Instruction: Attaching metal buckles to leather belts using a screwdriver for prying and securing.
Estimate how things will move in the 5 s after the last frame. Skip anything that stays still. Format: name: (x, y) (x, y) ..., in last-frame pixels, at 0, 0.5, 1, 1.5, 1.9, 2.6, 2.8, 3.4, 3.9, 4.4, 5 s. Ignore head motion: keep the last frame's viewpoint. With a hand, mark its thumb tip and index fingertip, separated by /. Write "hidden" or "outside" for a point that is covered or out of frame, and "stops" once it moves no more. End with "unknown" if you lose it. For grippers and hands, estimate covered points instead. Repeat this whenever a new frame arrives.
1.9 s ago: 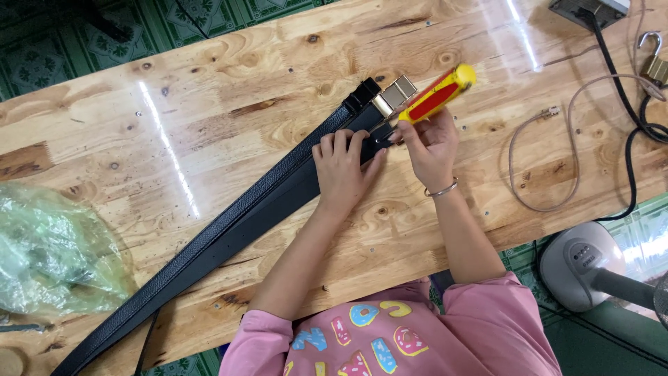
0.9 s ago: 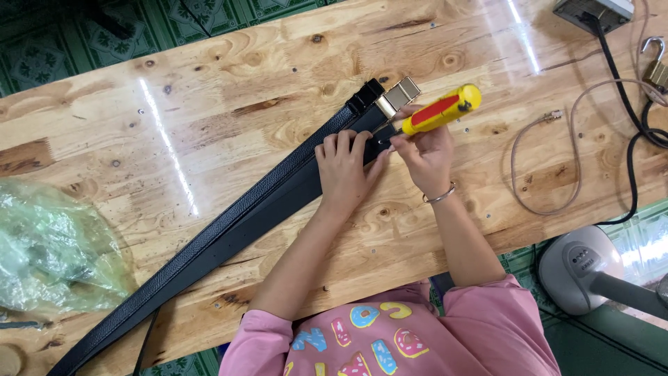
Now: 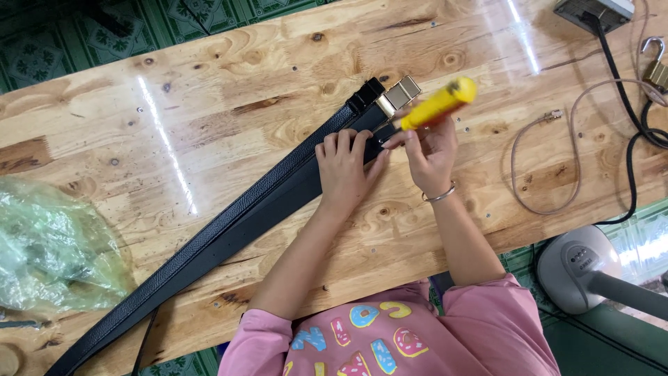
yellow and red screwdriver: (428, 111) (436, 122) (442, 126) (440, 115) (442, 120) (441, 122) (439, 124) (423, 122) (422, 97) (426, 115) (411, 116)
left hand: (386, 150)/(369, 137) (386, 150)/(368, 137) (386, 151)/(368, 138) (387, 150)/(368, 137) (387, 151)/(368, 137) (382, 147)/(375, 139) (382, 148)/(375, 140) (382, 148)/(375, 140) (380, 152)/(375, 140) (355, 141)/(355, 139) (356, 143)/(357, 138)
right hand: (405, 130)/(422, 108) (401, 131)/(426, 109) (404, 128)/(426, 101) (412, 125)/(439, 94) (406, 126)/(436, 99) (401, 126)/(420, 108) (393, 130)/(436, 100) (395, 135)/(417, 115) (405, 129)/(410, 98) (423, 134)/(433, 92) (421, 117)/(441, 80)

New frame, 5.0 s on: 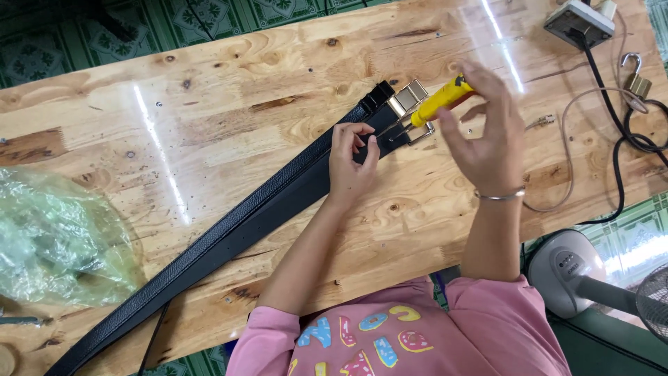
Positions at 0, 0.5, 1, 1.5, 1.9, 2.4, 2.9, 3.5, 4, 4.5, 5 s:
yellow and red screwdriver: (433, 106) (429, 116) (420, 112) (432, 118) (430, 122) (437, 109) (438, 117) (437, 116) (439, 114) (430, 117) (430, 120)
right hand: (441, 107)/(463, 72) (453, 113)/(437, 75) (428, 107)/(424, 61) (433, 110)/(444, 91) (435, 101)/(452, 90) (439, 85)/(458, 76) (438, 124)/(456, 72) (443, 99)/(465, 69) (443, 91)/(453, 68) (429, 124)/(432, 79) (438, 129)/(439, 80)

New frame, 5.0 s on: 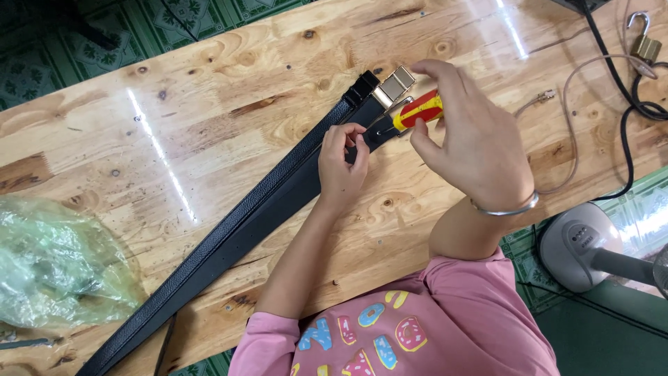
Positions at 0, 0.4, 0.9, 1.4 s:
right hand: (420, 124)/(417, 70) (411, 124)/(406, 77) (410, 94)/(417, 67) (400, 105)/(420, 77)

